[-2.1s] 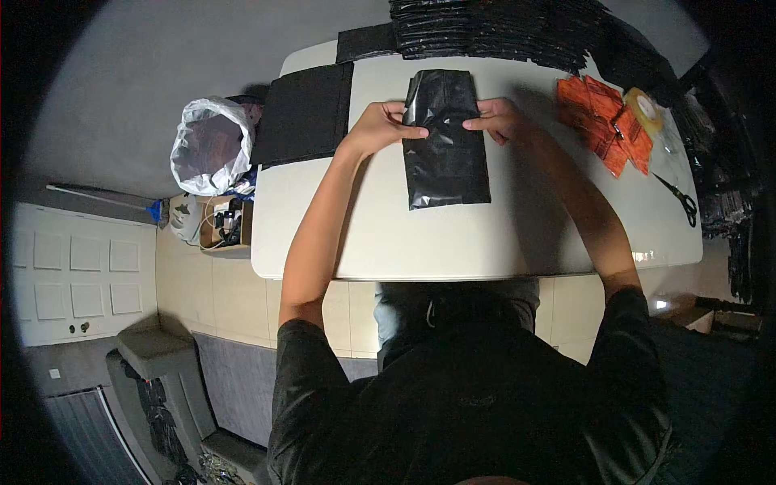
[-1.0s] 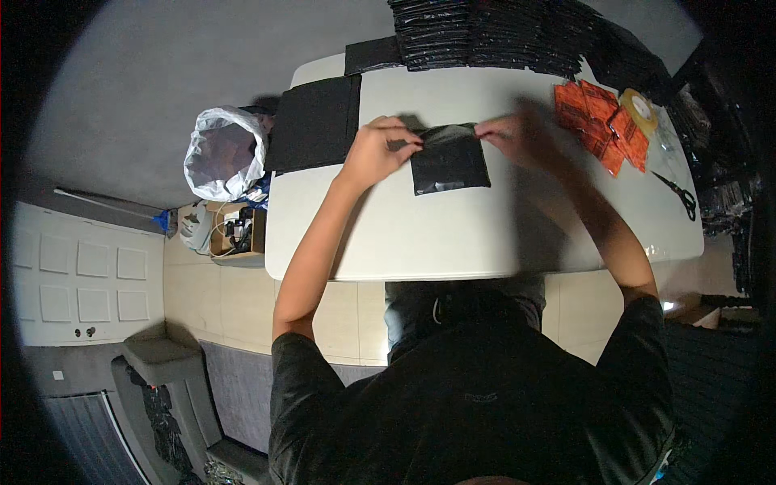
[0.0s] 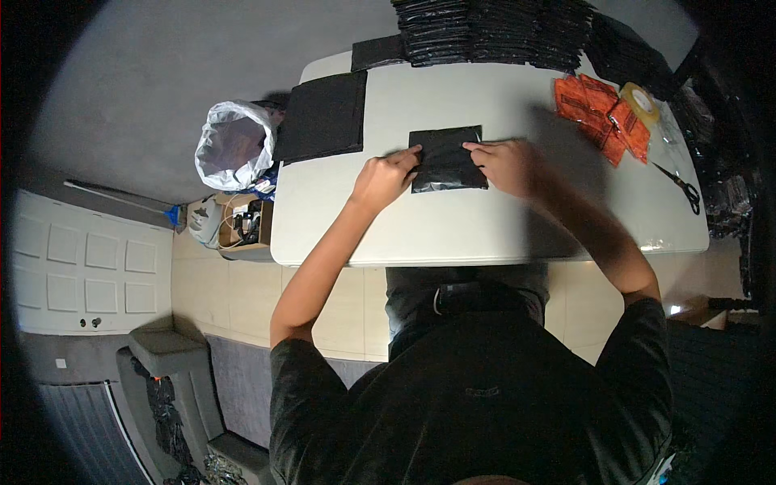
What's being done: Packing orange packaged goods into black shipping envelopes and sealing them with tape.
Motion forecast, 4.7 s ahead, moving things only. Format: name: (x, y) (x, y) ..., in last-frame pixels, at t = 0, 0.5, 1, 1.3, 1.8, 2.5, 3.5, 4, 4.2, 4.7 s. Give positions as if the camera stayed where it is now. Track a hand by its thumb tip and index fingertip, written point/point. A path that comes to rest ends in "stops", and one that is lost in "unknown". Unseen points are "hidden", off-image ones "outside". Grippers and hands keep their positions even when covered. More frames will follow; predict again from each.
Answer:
strip of clear tape: hidden hidden hidden hidden hidden hidden (536, 172) (436, 180) (436, 178) (445, 190)
left hand: (408, 173)/(411, 162) (410, 166)/(418, 153) (401, 165)/(405, 160) (413, 156)/(422, 135) (422, 165)/(418, 131) (428, 195)/(417, 136) (445, 201)/(455, 179) (445, 193)/(440, 195) (442, 187)/(441, 191) (439, 180)/(444, 183)
right hand: (486, 168)/(480, 158) (480, 162)/(479, 161) (433, 166)/(428, 131) (429, 176)/(426, 137) (428, 175)/(431, 132) (599, 279)/(587, 272) (518, 175)/(521, 165) (436, 169)/(432, 181) (443, 168)/(440, 177) (445, 175)/(440, 181)

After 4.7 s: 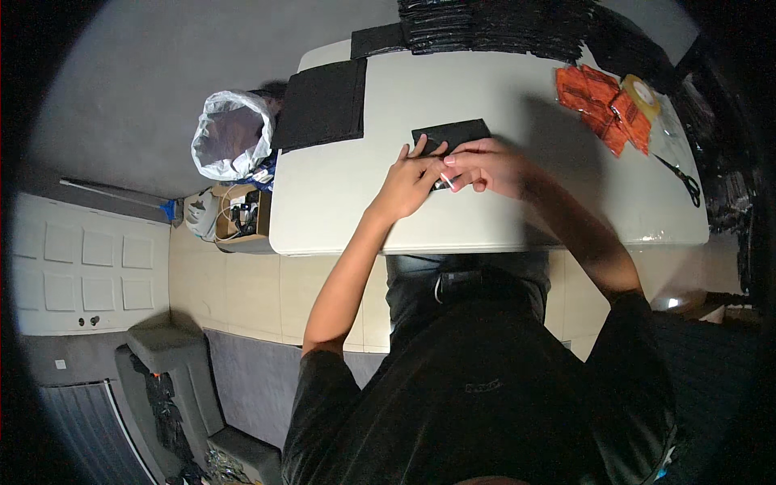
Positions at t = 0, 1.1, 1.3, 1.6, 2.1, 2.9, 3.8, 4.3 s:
strip of clear tape: (447, 177) (458, 164) stops
left hand: (441, 166)/(446, 170) (442, 173)/(450, 157) (438, 172)/(440, 145) (440, 169)/(442, 139) (448, 176)/(449, 149) (441, 160)/(436, 152) (443, 170)/(437, 159) (445, 166)/(443, 156)
right hand: (449, 161)/(443, 167) (470, 154)/(473, 148) (466, 160)/(470, 154) (466, 163)/(473, 157) (468, 167)/(478, 156) (470, 172)/(473, 153) (468, 178)/(469, 178) (466, 178)/(471, 179)

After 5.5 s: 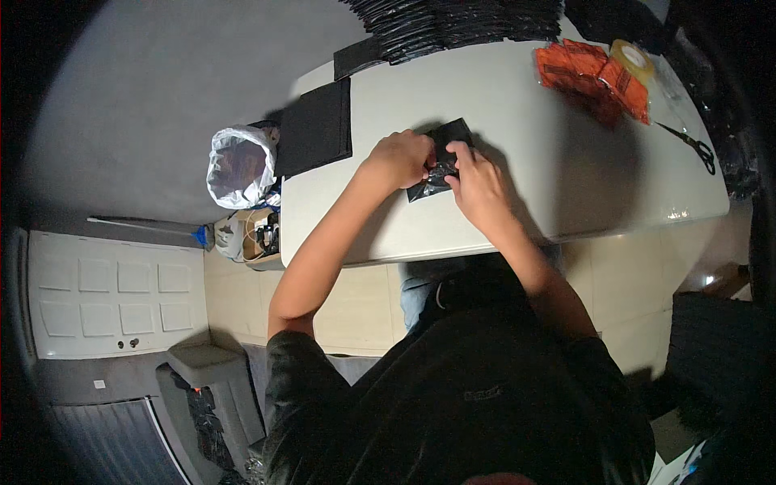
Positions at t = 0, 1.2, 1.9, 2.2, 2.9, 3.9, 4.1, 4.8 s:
left hand: (424, 175)/(426, 163) (420, 165)/(429, 146) (418, 164)/(429, 149) (413, 164)/(426, 145) (418, 188)/(420, 180) (414, 196)/(412, 184) (414, 195)/(414, 182) (382, 175)/(378, 157)
right hand: (450, 173)/(452, 159) (436, 162)/(446, 159) (441, 172)/(441, 165) (443, 168)/(444, 162) (441, 169)/(443, 168) (436, 171)/(432, 159) (447, 158)/(436, 138) (449, 189)/(436, 162)

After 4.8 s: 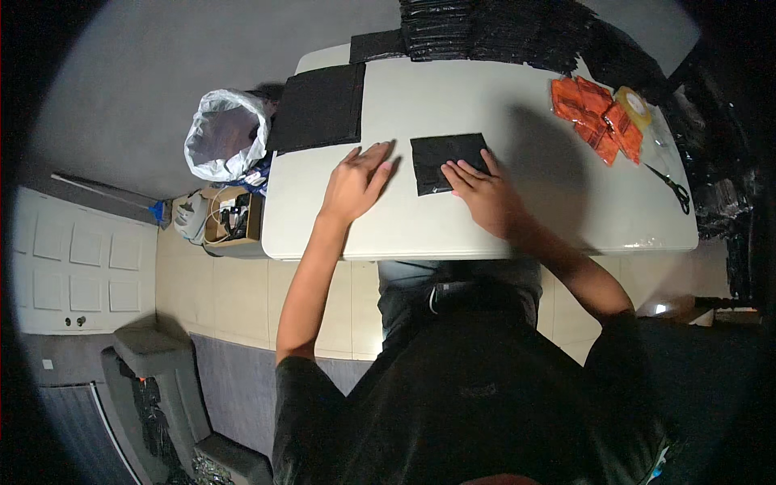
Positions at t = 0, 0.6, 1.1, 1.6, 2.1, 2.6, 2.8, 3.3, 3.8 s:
black plastic shipping envelope: (449, 162) (479, 161) (482, 161) (484, 169) (520, 34) outside outside outside outside
left hand: (392, 168)/(387, 149) (369, 157)/(371, 146) (383, 165)/(387, 154) (382, 164)/(387, 156) (385, 162)/(390, 156) (390, 163)/(393, 154) (387, 167)/(390, 158) stops
right hand: (455, 194)/(447, 165) (468, 170)/(454, 141) (457, 195)/(444, 153) (494, 162)/(494, 134) (552, 24)/(561, 19) outside outside outside outside

